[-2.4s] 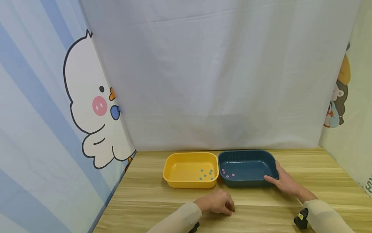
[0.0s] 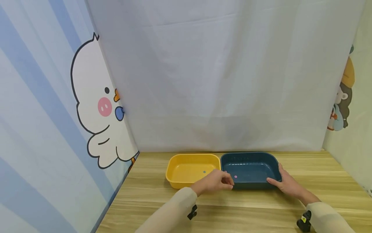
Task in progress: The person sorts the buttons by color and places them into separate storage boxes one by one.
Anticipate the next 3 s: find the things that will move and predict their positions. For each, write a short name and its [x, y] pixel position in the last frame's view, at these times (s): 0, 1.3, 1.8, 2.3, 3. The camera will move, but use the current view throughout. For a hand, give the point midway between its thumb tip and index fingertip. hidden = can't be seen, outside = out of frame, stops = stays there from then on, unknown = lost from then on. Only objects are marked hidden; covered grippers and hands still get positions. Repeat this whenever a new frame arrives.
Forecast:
small pink button: [232, 186] [230, 166] [232, 166] [231, 166] [230, 173]
left hand: [228, 183] [227, 163] stops

